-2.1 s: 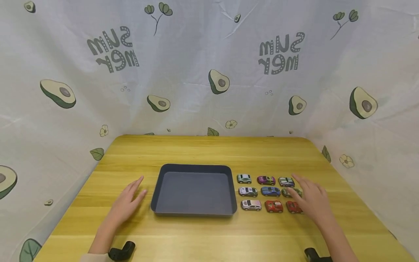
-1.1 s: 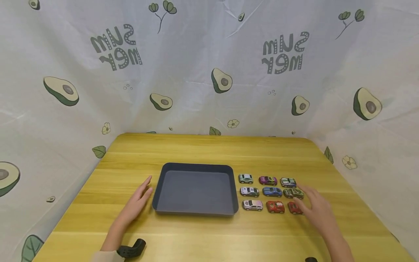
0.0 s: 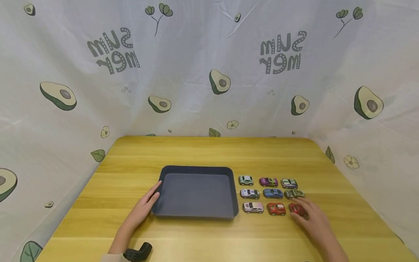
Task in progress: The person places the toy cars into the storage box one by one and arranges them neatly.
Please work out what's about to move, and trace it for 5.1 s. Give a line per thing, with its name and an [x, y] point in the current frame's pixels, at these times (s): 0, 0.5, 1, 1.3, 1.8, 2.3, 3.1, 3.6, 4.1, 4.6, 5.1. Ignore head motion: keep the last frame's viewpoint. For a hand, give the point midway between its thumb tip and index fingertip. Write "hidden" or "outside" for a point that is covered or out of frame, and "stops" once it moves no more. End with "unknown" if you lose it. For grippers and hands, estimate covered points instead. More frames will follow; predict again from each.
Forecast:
red toy car with black windows: [298, 210] [298, 209] [299, 209] [300, 210] [300, 210] [300, 210] [295, 203] [284, 201] [275, 198] [266, 194] [255, 191]
right hand: [299, 209] [301, 210] [304, 209] [305, 211] [308, 211] [308, 211] [303, 204] [292, 202] [281, 199] [273, 194] [261, 192]

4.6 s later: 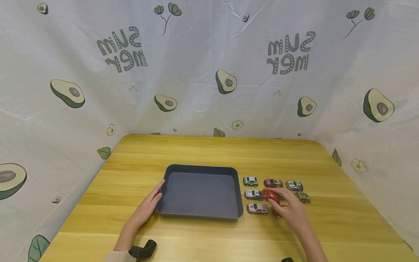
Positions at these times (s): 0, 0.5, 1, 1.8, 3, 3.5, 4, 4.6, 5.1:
red toy car with black windows: [271, 196] [260, 193] [246, 191] [218, 195] [191, 207] stops
right hand: [278, 196] [266, 193] [251, 192] [223, 197] [193, 208] [192, 209] [192, 210] [191, 208] [194, 198]

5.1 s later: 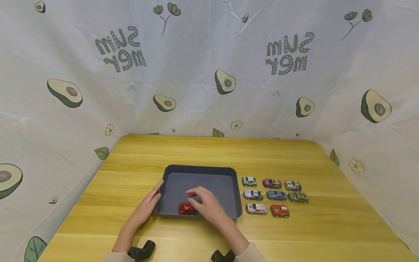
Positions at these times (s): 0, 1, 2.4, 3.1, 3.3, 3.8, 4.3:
right hand: [194, 199] [227, 192] [292, 184] [304, 190] [303, 191] [304, 196] [306, 197]

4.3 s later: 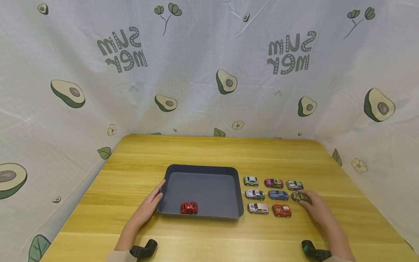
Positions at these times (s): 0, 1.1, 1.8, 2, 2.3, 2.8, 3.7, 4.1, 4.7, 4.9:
green camouflage toy car: [301, 197] [301, 194] [290, 184] [284, 183] [275, 182] [261, 181] [231, 181] [220, 185] [203, 189] [198, 191]
right hand: [308, 197] [308, 192] [296, 184] [290, 183] [281, 182] [266, 180] [236, 182] [224, 186] [208, 190] [202, 191]

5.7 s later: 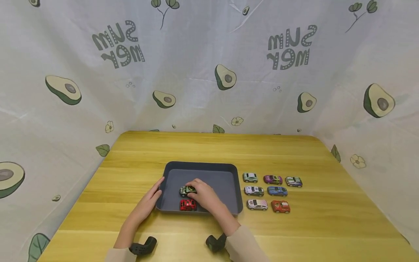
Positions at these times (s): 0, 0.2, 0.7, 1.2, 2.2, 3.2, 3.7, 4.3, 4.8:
right hand: [193, 192] [192, 193] [193, 192] [200, 188] [236, 183] [285, 180] [296, 181] [301, 183] [302, 182]

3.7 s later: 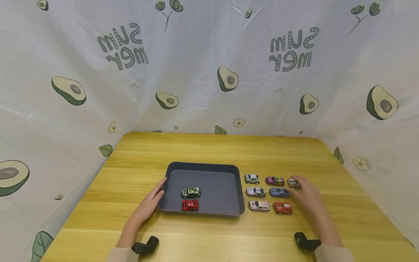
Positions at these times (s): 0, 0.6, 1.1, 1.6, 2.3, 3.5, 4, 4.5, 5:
white toy car with green and dark stripes: [295, 183] [295, 183] [297, 183] [297, 183] [299, 184] [282, 178] [269, 176] [254, 174] [239, 174]
right hand: [298, 182] [303, 184] [304, 184] [304, 185] [306, 184] [289, 178] [276, 176] [261, 175] [245, 175]

